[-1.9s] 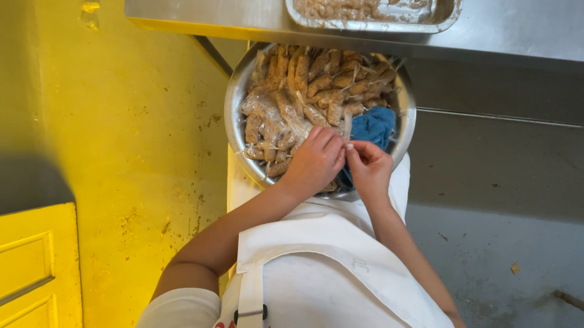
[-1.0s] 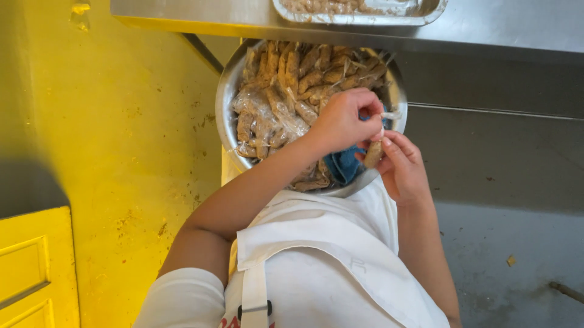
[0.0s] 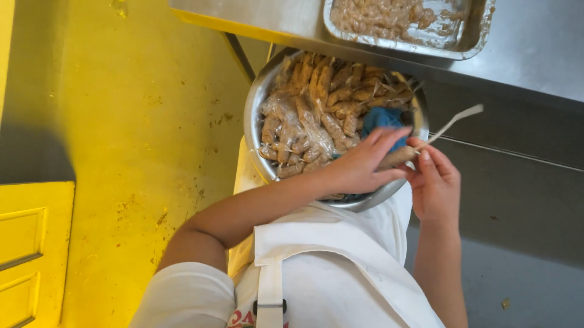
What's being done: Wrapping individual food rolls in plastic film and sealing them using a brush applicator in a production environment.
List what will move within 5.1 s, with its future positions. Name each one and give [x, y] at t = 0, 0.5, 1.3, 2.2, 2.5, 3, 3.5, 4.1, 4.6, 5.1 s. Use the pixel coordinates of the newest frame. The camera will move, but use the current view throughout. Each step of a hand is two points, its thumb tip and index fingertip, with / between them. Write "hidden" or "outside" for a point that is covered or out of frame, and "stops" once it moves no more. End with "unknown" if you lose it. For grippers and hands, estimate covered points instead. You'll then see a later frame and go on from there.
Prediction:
blue cloth: [383, 126] [386, 141] stops
plastic-wrapped food roll: hidden hidden [337, 177] [423, 183] [457, 186] [385, 173] [335, 164] [368, 124] [371, 134] [348, 154]
left hand: [405, 176]/[411, 129] [331, 144]/[338, 140] [330, 88]/[336, 111] [369, 163]/[368, 153] [365, 30]/[377, 22] [375, 130]/[379, 140] [335, 94]/[342, 94] [321, 50]/[324, 45] [375, 131]/[379, 128] [290, 0]/outside
right hand: [424, 154]/[421, 145] [366, 166]/[360, 159] [345, 149]/[340, 154] [380, 158]/[373, 164] [471, 162]/[454, 170] [363, 121]/[364, 124] [351, 152]/[349, 147] [393, 124]/[388, 128] [382, 128]/[377, 129] [367, 153]/[364, 151]

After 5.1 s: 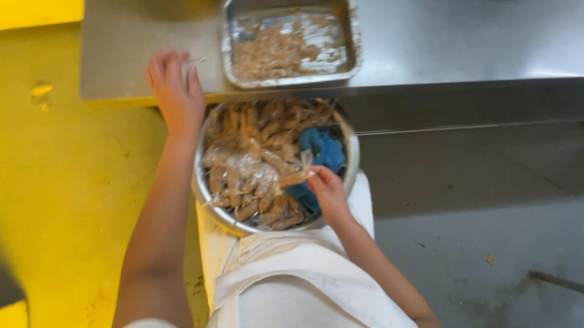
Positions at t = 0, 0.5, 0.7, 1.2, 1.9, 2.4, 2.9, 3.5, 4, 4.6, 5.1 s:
blue cloth: [319, 153] [319, 153] [319, 153] [319, 153] [319, 153] [319, 153] [325, 162] [300, 185] [291, 169] stops
plastic-wrapped food roll: [294, 179] [292, 184] [285, 189] [275, 188] [280, 189] [289, 193] [343, 189] [318, 200] hidden hidden hidden
plastic-wrapped food roll: hidden hidden hidden hidden hidden hidden hidden hidden hidden [292, 167] [291, 198]
left hand: [191, 70]/[187, 57] [293, 180]/[294, 178] [294, 186]/[293, 185] [281, 183]/[285, 176] [282, 189]/[287, 169] [293, 178]/[296, 182] [318, 181]/[316, 177] [304, 163]/[300, 152] unknown
right hand: [310, 173]/[307, 172] [297, 177]/[295, 173] [296, 181]/[296, 173] [289, 184]/[285, 182] [295, 183]/[291, 182] [296, 184]/[289, 188] [355, 172]/[347, 175] [319, 191]/[312, 192] [319, 188]/[313, 180] [304, 169]/[286, 181] [288, 172]/[282, 175]

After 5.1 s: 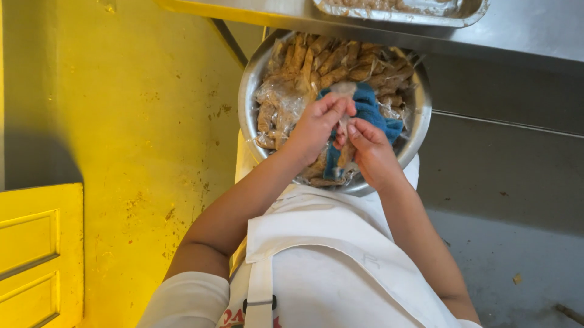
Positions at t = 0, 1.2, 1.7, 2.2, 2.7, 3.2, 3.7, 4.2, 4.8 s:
plastic-wrapped food roll: [345, 155] [365, 146] [367, 138] [379, 127] [375, 148] [373, 134] [352, 153] stops
left hand: [345, 102]/[355, 109] outside [366, 108]/[363, 111] [385, 130]/[374, 130] outside [377, 137]/[375, 156] [363, 138]/[369, 129] [352, 145]/[353, 145] [348, 147]/[347, 147]
right hand: [349, 127]/[342, 128] [373, 138]/[363, 144] [387, 124]/[384, 120] [381, 122]/[376, 123] [386, 134]/[378, 141] [371, 119]/[367, 119] [360, 144]/[360, 139] [358, 143]/[359, 135] [353, 152]/[353, 141]

